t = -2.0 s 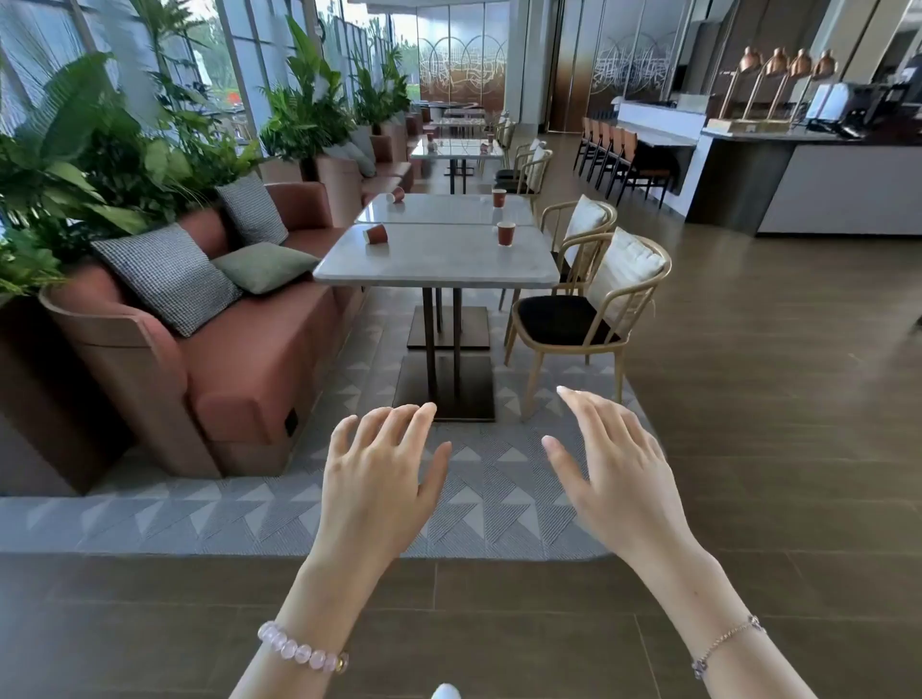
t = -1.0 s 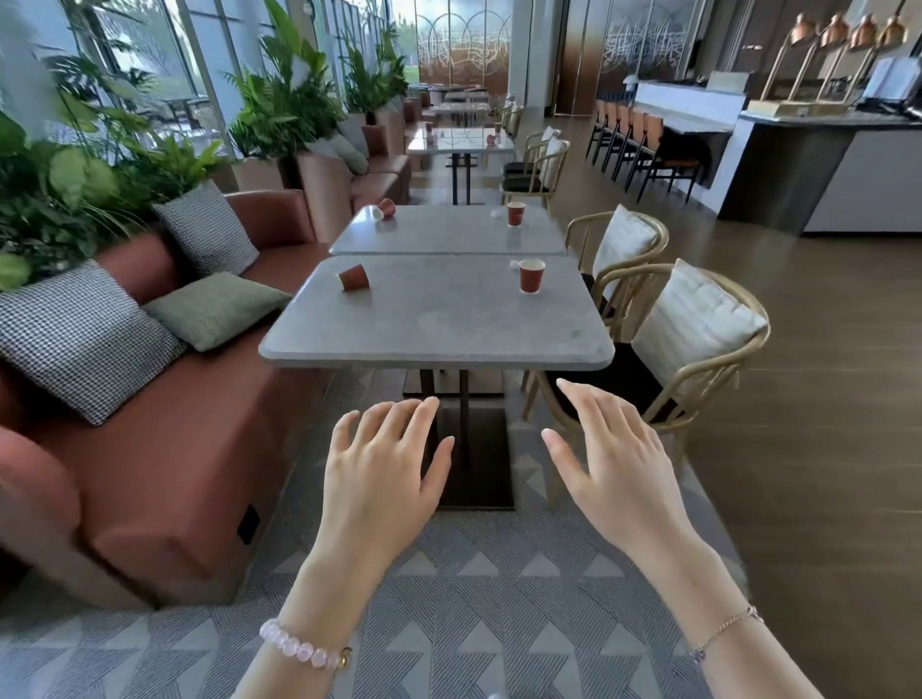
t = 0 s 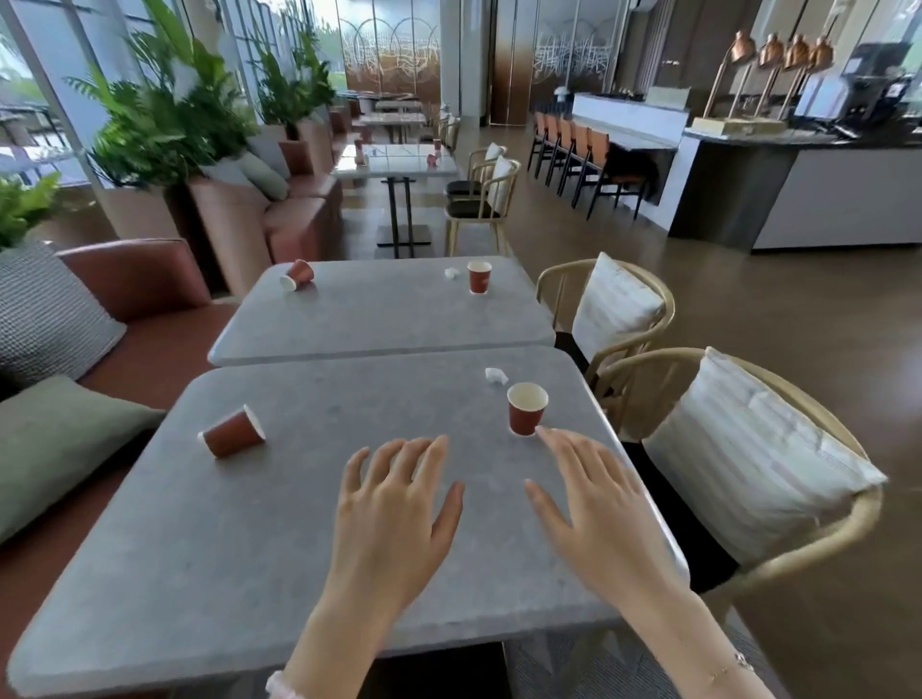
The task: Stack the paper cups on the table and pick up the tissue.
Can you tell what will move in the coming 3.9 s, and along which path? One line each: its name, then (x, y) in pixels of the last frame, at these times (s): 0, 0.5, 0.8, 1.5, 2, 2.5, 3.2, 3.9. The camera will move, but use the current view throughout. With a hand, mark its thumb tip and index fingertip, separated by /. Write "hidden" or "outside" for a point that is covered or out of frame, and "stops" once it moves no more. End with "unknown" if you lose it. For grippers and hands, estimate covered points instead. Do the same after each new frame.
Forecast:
red paper cup: (526, 408) (526, 408) (526, 408) (526, 408) (527, 406) (527, 398) (463, 383) (333, 393)
left hand: (453, 478)/(436, 446) (458, 394)/(447, 380) (482, 393)/(472, 385) (484, 411)/(473, 404) (479, 406)/(468, 400) (473, 405)/(460, 399) (395, 409)/(383, 404) (231, 443)/(215, 418)
right hand: (528, 480)/(538, 426) (506, 394)/(519, 373) (522, 389)/(532, 374) (529, 419)/(555, 391) (510, 424)/(536, 396) (510, 413)/(530, 393) (450, 410)/(464, 375) (319, 422)/(330, 382)

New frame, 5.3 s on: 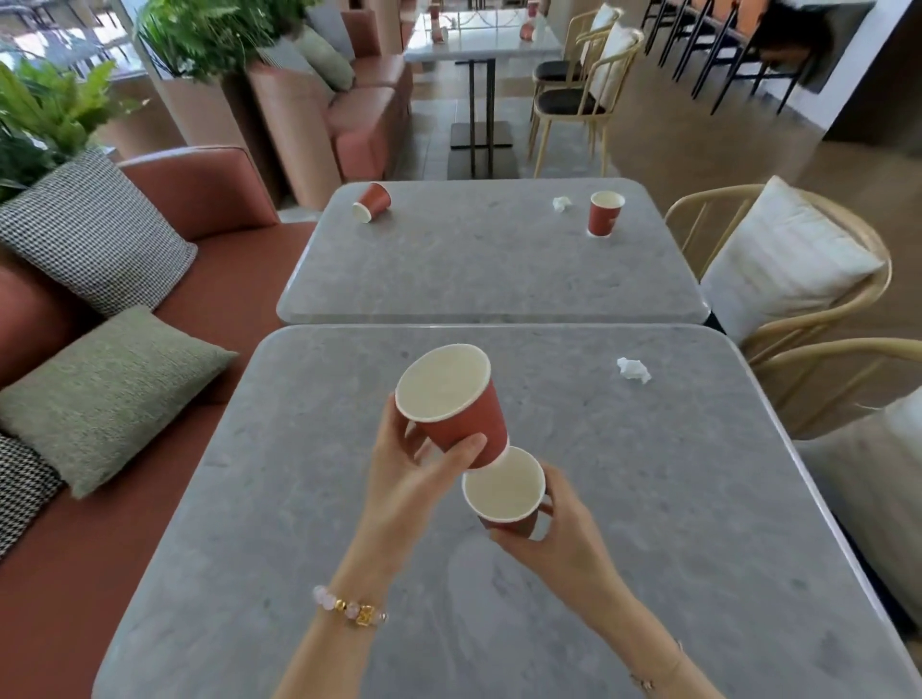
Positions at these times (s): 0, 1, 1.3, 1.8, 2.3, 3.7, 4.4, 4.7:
red paper cup: (504, 493) (563, 512) (586, 502) (655, 505) (763, 464) (798, 407) outside outside
red paper cup: (454, 404) (562, 470) (590, 462) (674, 465) (774, 430) (793, 384) outside outside
crumpled white tissue: (632, 370) (632, 370) (632, 370) (632, 370) (632, 370) (680, 362) (837, 492) outside
left hand: (490, 452)/(447, 389) (550, 495)/(515, 424) (525, 469)/(514, 427) (543, 454)/(538, 422) (635, 425)/(621, 407) (665, 370)/(673, 350) (800, 500)/(828, 474) outside
right hand: (485, 530)/(511, 462) (534, 522)/(568, 459) (559, 515)/(603, 457) (624, 508)/(687, 462) (730, 471)/(788, 426) (772, 416)/(810, 369) outside outside

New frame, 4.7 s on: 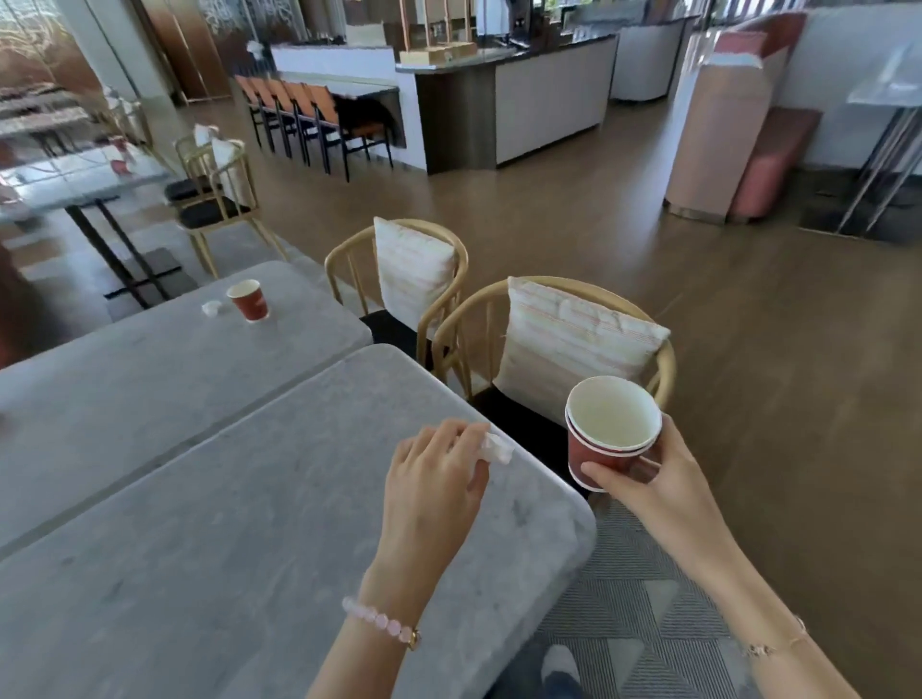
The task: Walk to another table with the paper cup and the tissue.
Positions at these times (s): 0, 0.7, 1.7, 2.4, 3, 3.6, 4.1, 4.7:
red paper cup: (601, 458) outside (913, 181) (724, 123) (600, 113) (487, 113) (402, 113) (290, 131)
red paper cup: (614, 415) outside outside (724, 110) (596, 103) (480, 104) (393, 105) (279, 124)
crumpled white tissue: (496, 450) (921, 378) (832, 182) (680, 138) (564, 127) (465, 128) (394, 125) (283, 144)
left hand: (478, 468)/(484, 434) (879, 395)/(912, 358) (806, 198)/(826, 173) (672, 150)/(676, 131) (563, 138)/(562, 121) (468, 138)/(463, 123) (398, 134)/(393, 118) (290, 152)/(281, 139)
right hand: (579, 472)/(614, 405) outside (894, 190)/outside (719, 129)/(722, 110) (597, 120)/(596, 102) (487, 119)/(481, 103) (405, 120)/(393, 104) (294, 138)/(278, 123)

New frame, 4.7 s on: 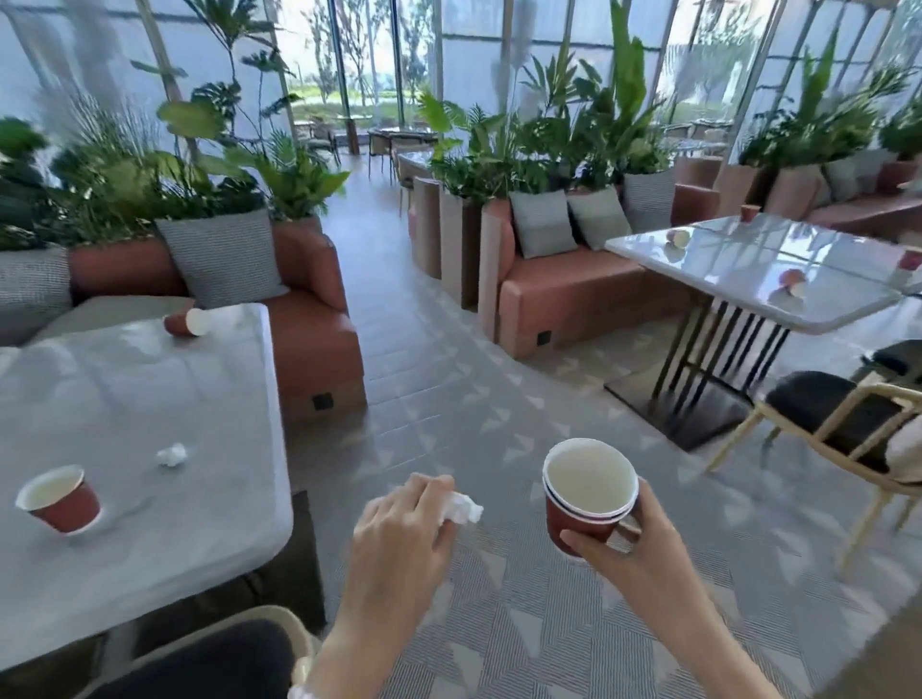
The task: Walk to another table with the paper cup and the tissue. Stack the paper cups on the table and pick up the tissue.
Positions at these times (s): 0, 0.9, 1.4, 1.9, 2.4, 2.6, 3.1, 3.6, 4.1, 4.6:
red paper cup: (581, 525) (384, 303) (280, 296) (198, 317) (175, 337) (173, 337) (178, 341) (165, 348) (136, 359) (128, 375)
red paper cup: (591, 480) (377, 285) (269, 283) (179, 308) (151, 334) (150, 333) (156, 337) (141, 344) (108, 356) (100, 372)
crumpled white tissue: (461, 509) (323, 338) (240, 341) (184, 385) (190, 404) (195, 409) (205, 439) (190, 435) stops
left hand: (453, 537)/(456, 499) (328, 352)/(321, 322) (252, 354)/(239, 327) (199, 393)/(177, 367) (209, 402)/(188, 394) (206, 405)/(192, 401) (222, 436)/(200, 430) (204, 432)/(176, 431) (135, 447)/(105, 444) (99, 461)/(38, 524)
right hand: (557, 544)/(588, 476) (379, 316)/(375, 282) (279, 308)/(267, 283) (201, 328)/(181, 306) (184, 345)/(147, 333) (182, 347)/(147, 328) (186, 349)/(151, 336) (175, 357)/(136, 341) (146, 369)/(106, 351) (142, 382)/(96, 373)

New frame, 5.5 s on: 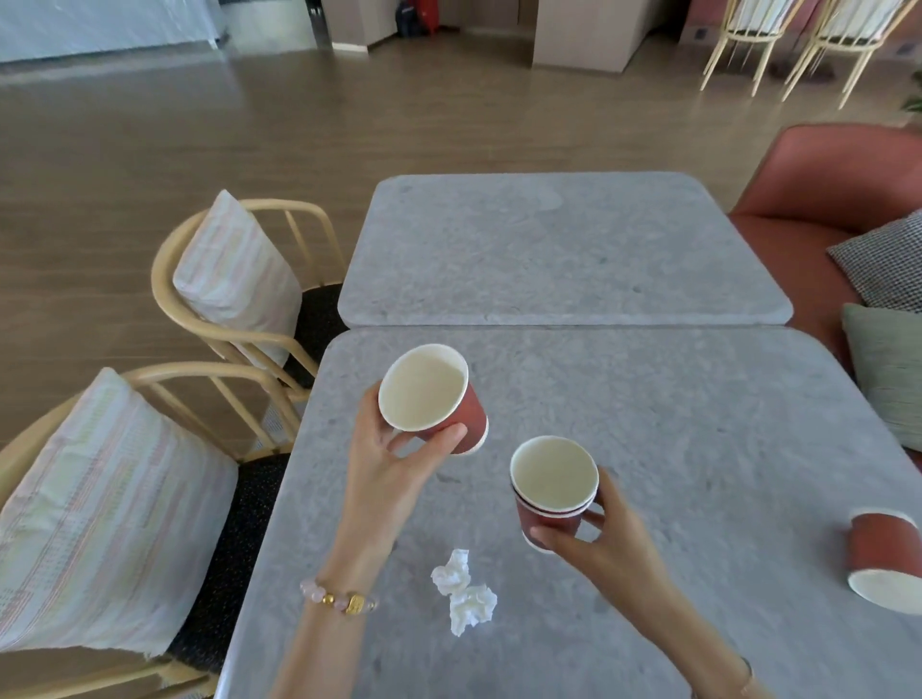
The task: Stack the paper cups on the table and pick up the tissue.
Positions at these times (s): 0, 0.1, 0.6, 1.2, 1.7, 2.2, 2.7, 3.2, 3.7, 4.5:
red paper cup: (550, 520) (552, 530) (618, 561) (667, 601) (698, 598) (792, 622) outside outside outside outside
red paper cup: (555, 474) (554, 481) (634, 538) (673, 583) (701, 583) (802, 608) outside outside outside outside
red paper cup: (434, 399) (461, 403) (623, 477) (670, 535) (707, 535) (821, 564) outside outside outside outside
left hand: (468, 436)/(420, 380) (487, 444)/(444, 380) (666, 538)/(605, 438) (721, 617)/(652, 493) (649, 545)/(629, 477) (649, 528)/(632, 485) (775, 613)/(765, 571) outside outside (813, 535)/(921, 561)
right hand: (531, 533)/(559, 475) (534, 543)/(560, 482) (589, 567)/(618, 487) (631, 597)/(667, 525) (665, 599)/(715, 534) (751, 620)/(824, 562) outside outside outside outside

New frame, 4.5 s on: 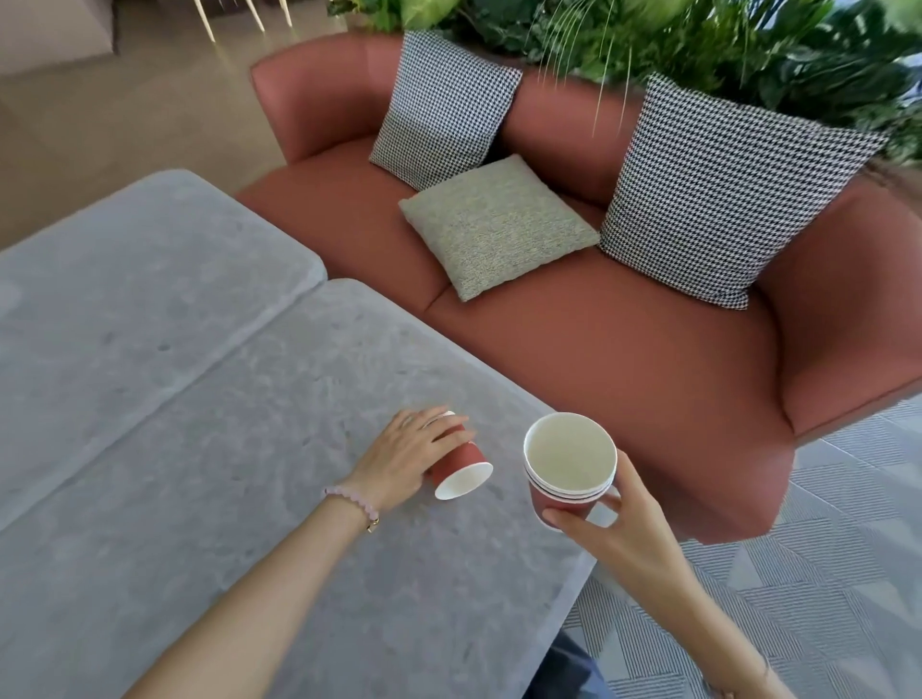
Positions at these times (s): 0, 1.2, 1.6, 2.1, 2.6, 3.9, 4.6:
red paper cup: (563, 506) (486, 525) (472, 535) (478, 508) (458, 508) outside outside
red paper cup: (568, 493) (469, 475) (467, 494) (479, 487) (453, 492) outside outside
red paper cup: (571, 455) (467, 470) (466, 483) (475, 482) (450, 486) outside outside
red paper cup: (457, 461) (385, 445) (409, 466) (451, 457) (433, 453) outside outside
left hand: (409, 479)/(467, 439) (445, 493)/(366, 414) (463, 503)/(387, 429) (488, 498)/(402, 420) (350, 512)/(323, 469) outside outside
right hand: (542, 515)/(571, 448) (466, 543)/(465, 465) (451, 550)/(446, 473) (454, 523)/(451, 449) (441, 529)/(440, 448) outside outside

